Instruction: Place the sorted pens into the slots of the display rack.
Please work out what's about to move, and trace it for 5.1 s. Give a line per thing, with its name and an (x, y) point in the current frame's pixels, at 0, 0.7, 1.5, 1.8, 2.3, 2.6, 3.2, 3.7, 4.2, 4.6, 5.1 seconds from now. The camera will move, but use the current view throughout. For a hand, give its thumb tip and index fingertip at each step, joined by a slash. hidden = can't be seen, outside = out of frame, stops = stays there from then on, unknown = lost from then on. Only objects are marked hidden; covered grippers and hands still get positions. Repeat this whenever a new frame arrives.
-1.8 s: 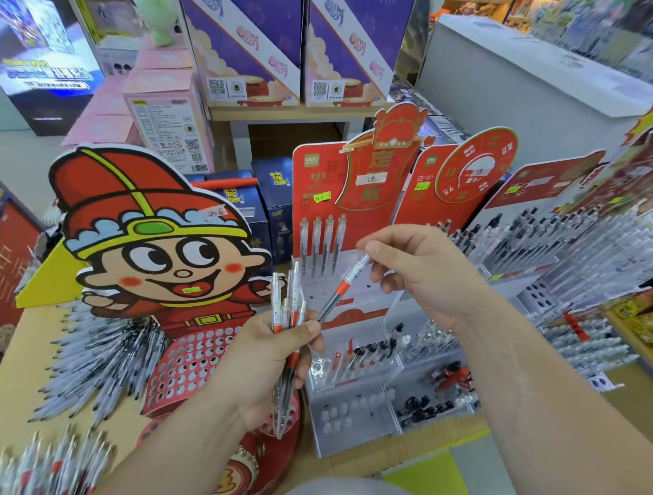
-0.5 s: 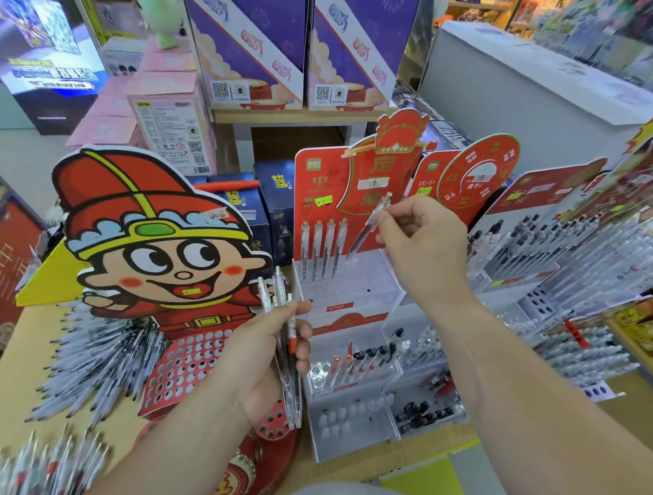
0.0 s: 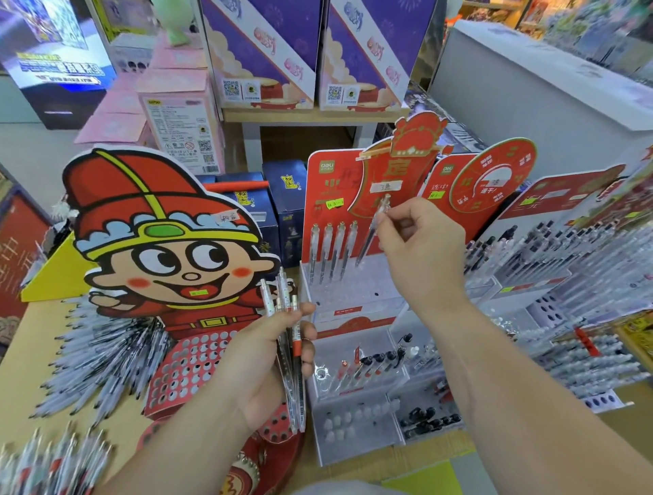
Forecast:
bunch of clear pens with red grips: (290, 349) (287, 349) (294, 350) (302, 352) (315, 352) (319, 350) (304, 352) (292, 355) (297, 352) (309, 357) (327, 362)
clear pen with red grip: (371, 232) (359, 247) stops
clear pen with red grip: hidden hidden hidden (311, 318) (341, 328) (351, 323) (390, 235) (372, 245) stops
clear pen with red grip: hidden hidden hidden hidden hidden hidden hidden hidden hidden (335, 306) (367, 316)
left hand: (304, 311)/(321, 307) (300, 313)/(320, 304) (314, 310)/(323, 299) (334, 323)/(331, 327) (346, 324)/(345, 326) (350, 323)/(352, 323) (314, 308)/(336, 311) (305, 308)/(329, 310) (310, 315)/(329, 304) (333, 320)/(343, 305) (353, 329)/(359, 326)
right hand: (383, 212)/(383, 222) (365, 236)/(367, 245) (365, 241)/(370, 250) (323, 304)/(330, 313) (358, 287)/(360, 293) (364, 290)/(365, 293) (412, 212)/(412, 205) (381, 222)/(383, 222) (382, 229)/(382, 225) (345, 286)/(351, 288) (378, 290)/(373, 301)

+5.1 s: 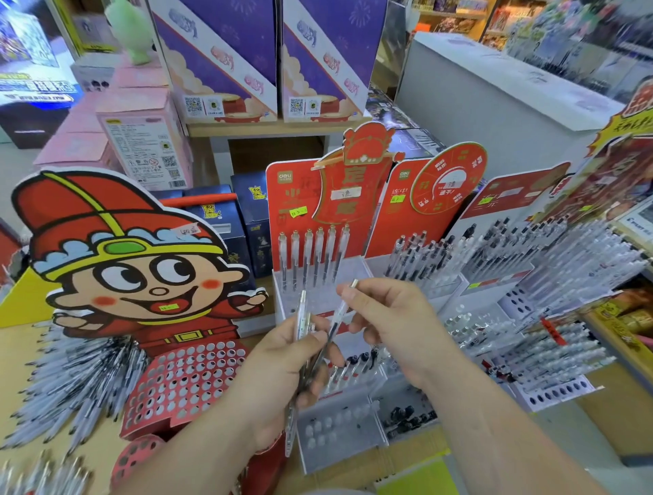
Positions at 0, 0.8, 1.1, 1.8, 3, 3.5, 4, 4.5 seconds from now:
bunch of clear pens with red grips: (298, 367) (296, 361) (285, 369) (276, 372) (337, 350) hidden hidden hidden
clear pen with red grip: (338, 319) (380, 237) (362, 243) (353, 252) stops
clear pen with red grip: hidden hidden hidden hidden (338, 333) (384, 262) (365, 234) (355, 248)
clear pen with red grip: hidden hidden hidden hidden hidden (326, 274) (302, 285) (294, 300)
left hand: (322, 333)/(329, 330) (313, 313)/(325, 314) (300, 320)/(314, 320) (295, 327)/(307, 321) (357, 308)/(372, 316) (333, 275)/(351, 280) (303, 289)/(306, 314) (300, 303)/(300, 312)
right hand: (344, 293)/(341, 304) (397, 217)/(396, 215) (372, 221)/(373, 222) (360, 224)/(368, 229) (358, 303)/(354, 297) (441, 219)/(443, 216) (396, 211)/(402, 205) (367, 226)/(378, 224)

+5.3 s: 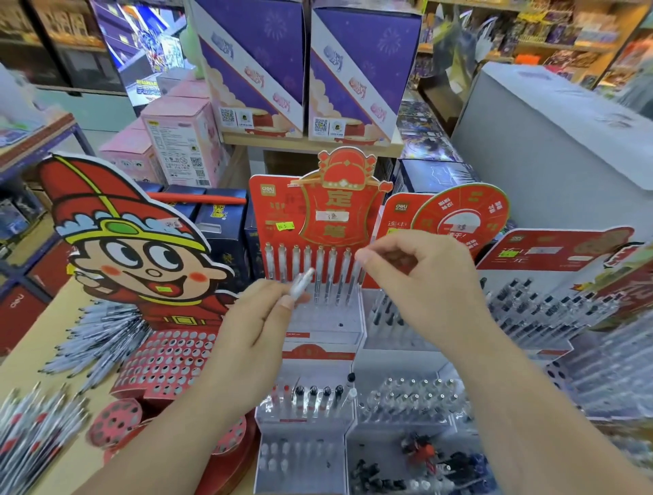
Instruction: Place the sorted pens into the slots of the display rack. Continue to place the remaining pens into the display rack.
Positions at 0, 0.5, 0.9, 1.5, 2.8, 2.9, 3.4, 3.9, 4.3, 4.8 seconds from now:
clear pen with red grip: (296, 291) (340, 302) (367, 264) (361, 278) (357, 279) (357, 279) hidden hidden hidden hidden
left hand: (286, 292)/(311, 299) (349, 306)/(360, 298) (292, 314)/(275, 288) (291, 321)/(265, 290) (171, 398)/(160, 374) (135, 402)/(127, 381) outside outside outside (10, 419)/outside
right hand: (360, 252)/(360, 255) (352, 286)/(361, 272) (380, 249)/(386, 233) (363, 266)/(366, 252) (248, 334)/(263, 313) (209, 344)/(224, 322) outside/(25, 407) outside/(25, 426) (6, 438)/(51, 427) (30, 434)/(75, 432)

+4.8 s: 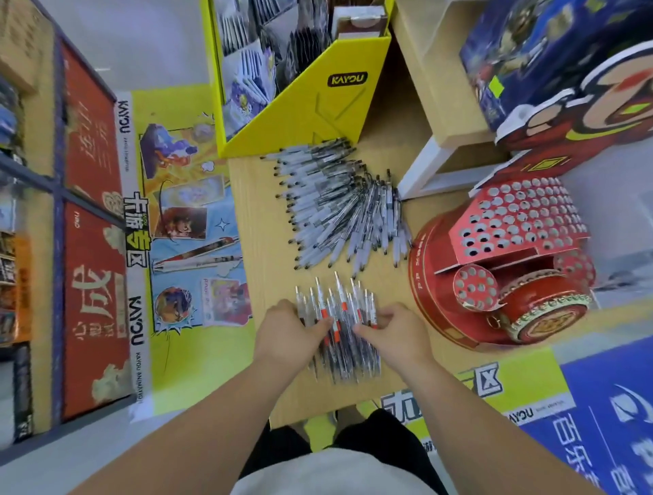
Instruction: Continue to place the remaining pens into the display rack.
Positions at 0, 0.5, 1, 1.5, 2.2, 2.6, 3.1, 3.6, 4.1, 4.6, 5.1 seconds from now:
large bunch of clear pens with red grips: (309, 327) (316, 323) (312, 324) (316, 325) (307, 316) (298, 315) (289, 313) (298, 353) (320, 348) (280, 343) (267, 342)
small bunch of clear pens with red grips: (367, 329) (364, 321) (362, 323) (361, 326) (364, 326) (369, 321) (384, 302) (355, 335) (357, 333) (382, 299) (377, 307)
left hand: (330, 315)/(298, 317) (333, 317)/(303, 307) (331, 320)/(305, 311) (335, 322)/(318, 317) (323, 319)/(314, 327) (311, 316)/(307, 326) (299, 319)/(302, 316) (314, 351)/(316, 344) (345, 329)/(349, 332) (292, 325)/(294, 330) (280, 334)/(284, 345)
right hand: (354, 322)/(379, 311) (356, 323)/(374, 307) (358, 321)/(364, 315) (352, 322)/(358, 316) (359, 322)/(376, 328) (364, 315)/(378, 325) (383, 299)/(382, 306) (347, 365)/(363, 360) (343, 365)/(351, 366) (360, 312)/(376, 316) (372, 323)/(381, 326)

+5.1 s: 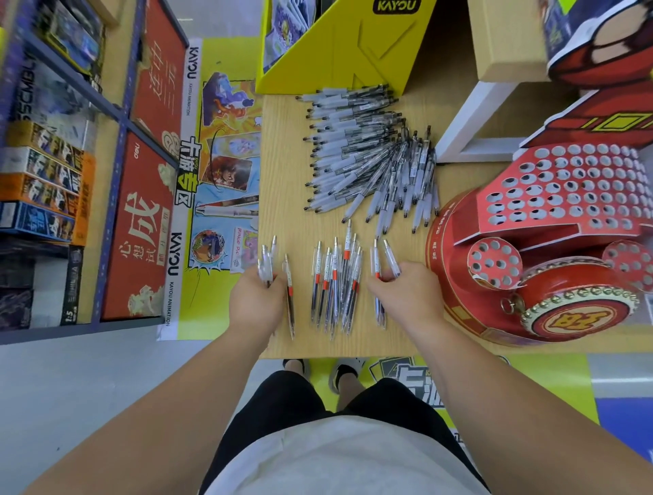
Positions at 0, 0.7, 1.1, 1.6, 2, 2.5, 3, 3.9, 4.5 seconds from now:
large bunch of clear pens with red grips: (268, 281) (286, 290) (291, 291) (343, 306) (468, 363) outside outside outside outside
small bunch of clear pens with red grips: (385, 270) (391, 276) (383, 275) (412, 293) (618, 410) outside hidden hidden hidden
clear pen with red grip: hidden hidden hidden hidden (538, 390) outside outside hidden outside
left hand: (279, 273)/(280, 283) (303, 271)/(299, 284) (311, 272)/(309, 271) (367, 283)/(387, 293) (528, 372)/(504, 352) outside outside outside outside
right hand: (373, 281)/(383, 288) (392, 287)/(403, 294) (362, 280)/(387, 291) (358, 299)/(382, 324) (540, 385)/(552, 378) outside unknown

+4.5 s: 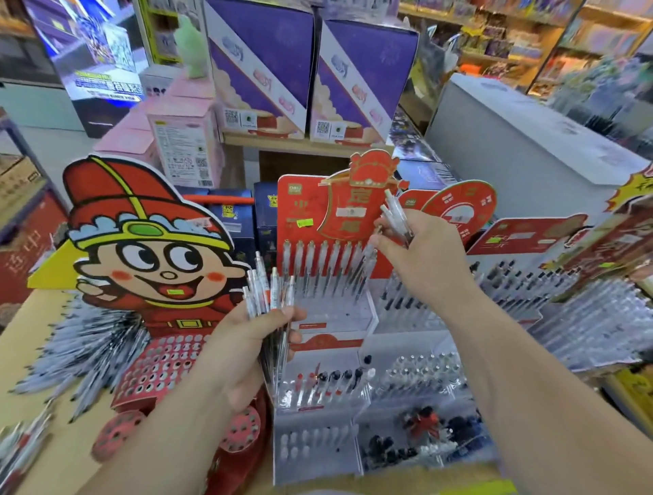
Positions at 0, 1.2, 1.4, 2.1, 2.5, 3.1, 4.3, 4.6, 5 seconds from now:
large bunch of clear pens with red grips: (271, 325) (284, 325) (300, 318) (286, 327) (277, 323) (280, 330) (277, 334) (279, 331) (285, 333)
small bunch of clear pens with red grips: (398, 221) (395, 225) (377, 254) (417, 229) (404, 221) (387, 227) (360, 242) (357, 244) (363, 262)
clear pen with red grip: hidden (302, 319) (319, 322) (348, 276) (355, 262) (355, 266) (346, 275) (345, 278) hidden
clear pen with red grip: hidden hidden hidden hidden hidden hidden hidden (290, 323) (308, 322)
left hand: (292, 310)/(294, 302) (309, 309)/(312, 295) (333, 314)/(332, 301) (312, 304)/(313, 296) (301, 304)/(302, 295) (304, 308)/(305, 300) (292, 313)/(302, 307) (296, 312)/(305, 306) (322, 324)/(315, 317)
right hand: (372, 233)/(380, 228) (365, 240)/(377, 245) (338, 276)/(347, 280) (376, 244)/(379, 234) (372, 235)/(376, 222) (363, 237)/(368, 228) (346, 255)/(356, 253) (346, 253)/(354, 249) (325, 280)/(335, 287)

